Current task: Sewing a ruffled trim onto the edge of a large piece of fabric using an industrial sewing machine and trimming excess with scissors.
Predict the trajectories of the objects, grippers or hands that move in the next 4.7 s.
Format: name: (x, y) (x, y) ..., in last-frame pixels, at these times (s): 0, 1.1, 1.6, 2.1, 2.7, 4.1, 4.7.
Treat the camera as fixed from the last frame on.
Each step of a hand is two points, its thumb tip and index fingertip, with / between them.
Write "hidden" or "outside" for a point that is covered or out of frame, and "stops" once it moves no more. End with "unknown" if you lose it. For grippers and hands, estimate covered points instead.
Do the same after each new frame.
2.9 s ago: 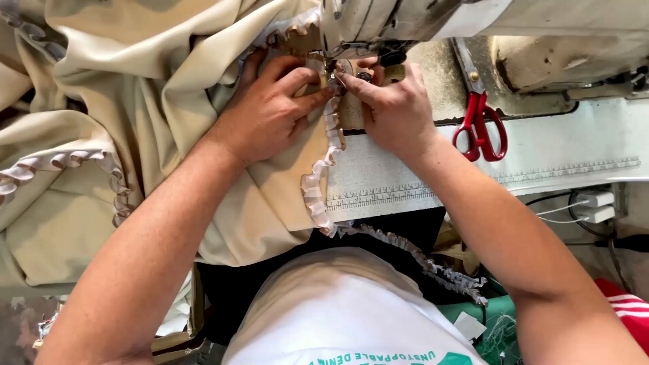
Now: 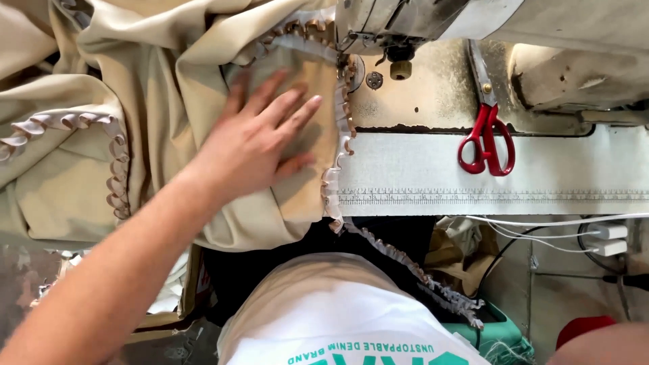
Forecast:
large beige fabric: (177, 117) (157, 144) (161, 134) (189, 125) (180, 133) (186, 125) (193, 98)
white and gold ruffled trim strip: (332, 193) (389, 274) (336, 208) (363, 179) (344, 182) (337, 181) (348, 167)
left hand: (321, 153)/(321, 97) (318, 174)/(311, 127) (344, 203)/(317, 129) (346, 190)/(325, 136) (341, 185)/(330, 128) (328, 195)/(334, 133) (343, 177)/(337, 122)

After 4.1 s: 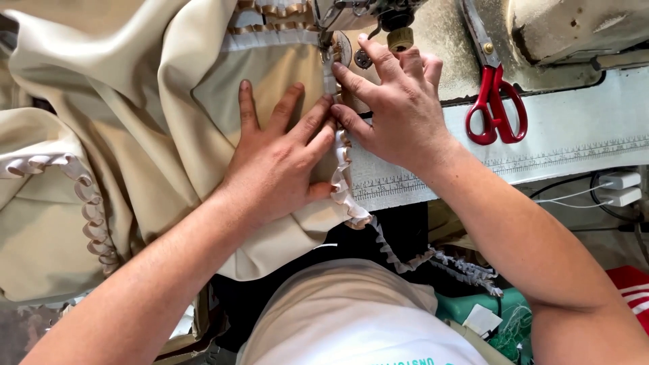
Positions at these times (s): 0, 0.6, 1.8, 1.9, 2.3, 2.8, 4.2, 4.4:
large beige fabric: (162, 142) (165, 110) (160, 156) (160, 155) (162, 159) (161, 162) (164, 145) (168, 142)
left hand: (333, 192)/(330, 124) (348, 172)/(330, 111) (347, 171)/(303, 107) (352, 171)/(303, 102) (351, 170)/(309, 127) (338, 173)/(320, 120) (342, 176)/(332, 128) (342, 173)/(332, 128)
right hand: (336, 107)/(337, 68) (337, 93)/(339, 46) (366, 179)/(360, 165) (368, 154)/(364, 124) (355, 148)/(352, 138) (357, 157)/(339, 148) (346, 110)/(347, 89) (343, 118)/(344, 90)

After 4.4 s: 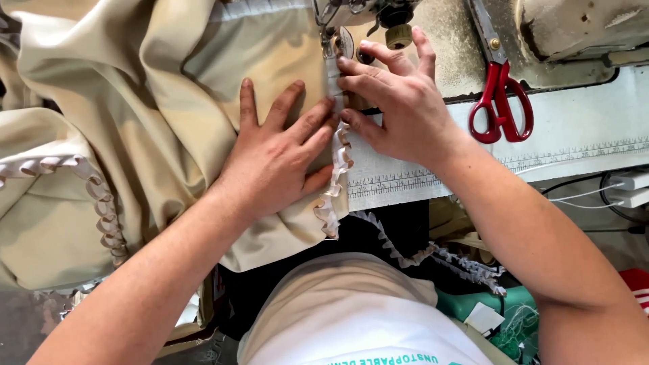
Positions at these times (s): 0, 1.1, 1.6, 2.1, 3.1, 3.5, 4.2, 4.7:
large beige fabric: (167, 137) (162, 134) (186, 138) (170, 168) (133, 124) (158, 170) (162, 167) (156, 174)
white and gold ruffled trim strip: (340, 172) (364, 144) (364, 144) (364, 144) (364, 144) (361, 205) (344, 237) (349, 221)
left hand: (339, 169)/(330, 124) (302, 61)/(306, 46) outside (197, 8)/(224, 17) (299, 219)/(237, 195) (338, 219)/(313, 162) (335, 206)/(313, 160) (365, 234)/(331, 182)

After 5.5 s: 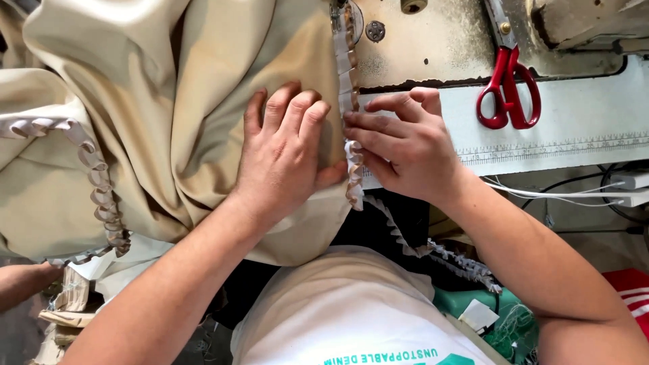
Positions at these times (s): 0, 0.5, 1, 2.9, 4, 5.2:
large beige fabric: (172, 127) (171, 123) (182, 121) (308, 162) stops
white and gold ruffled trim strip: (354, 167) (351, 165) (353, 165) (367, 159) stops
smartphone: hidden hidden hidden outside (468, 190) (443, 197)
white charging cable: (578, 196) (578, 196) (578, 196) (603, 273) (602, 258) (602, 258)
left hand: (342, 166)/(323, 106) (346, 159)/(341, 103) (351, 159)/(341, 105) (645, 334)/(648, 178) (448, 270)/(409, 168) (424, 276)/(394, 180)
right hand: (355, 139)/(344, 133) (348, 140)/(345, 135) (354, 140)/(358, 143) outside outside (450, 266)/(473, 178)

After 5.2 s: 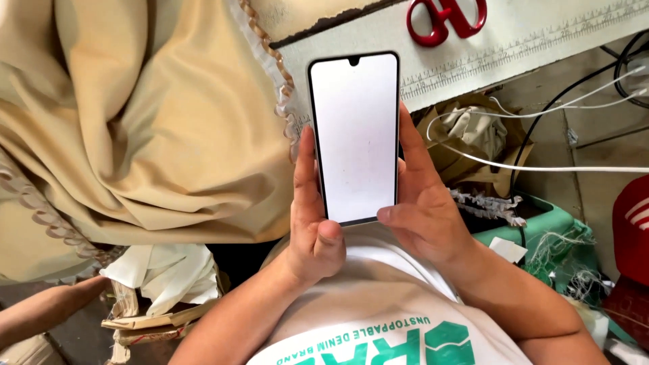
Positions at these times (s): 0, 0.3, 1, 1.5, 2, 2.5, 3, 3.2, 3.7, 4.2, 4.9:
right hand: (379, 211)/(400, 108) (366, 214)/(400, 111) (361, 195)/(400, 109) (362, 194)/(398, 111) (374, 214)/(397, 116) (360, 210)/(402, 112) (378, 222)/(401, 115) stops

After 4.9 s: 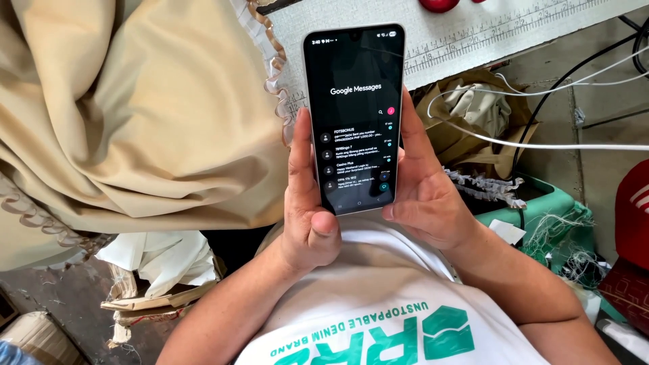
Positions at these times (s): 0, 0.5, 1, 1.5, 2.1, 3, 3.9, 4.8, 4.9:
smartphone: (356, 120) (357, 119) (357, 121) (357, 120) (357, 121) (356, 121) (367, 129) (363, 124) (363, 124)
left hand: (323, 221)/(304, 112) (324, 220)/(305, 112) (324, 221)/(305, 113) (324, 220)/(305, 114) (324, 220)/(305, 114) (326, 220)/(306, 113) (337, 225)/(315, 122) (329, 220)/(309, 117) (329, 219)/(309, 117)
right hand: (382, 210)/(400, 91) (383, 209)/(401, 91) (382, 209)/(401, 93) (382, 209)/(401, 94) (381, 209)/(401, 95) (383, 208)/(400, 93) (398, 162)/(422, 65) (382, 206)/(410, 92) (381, 205)/(410, 92)

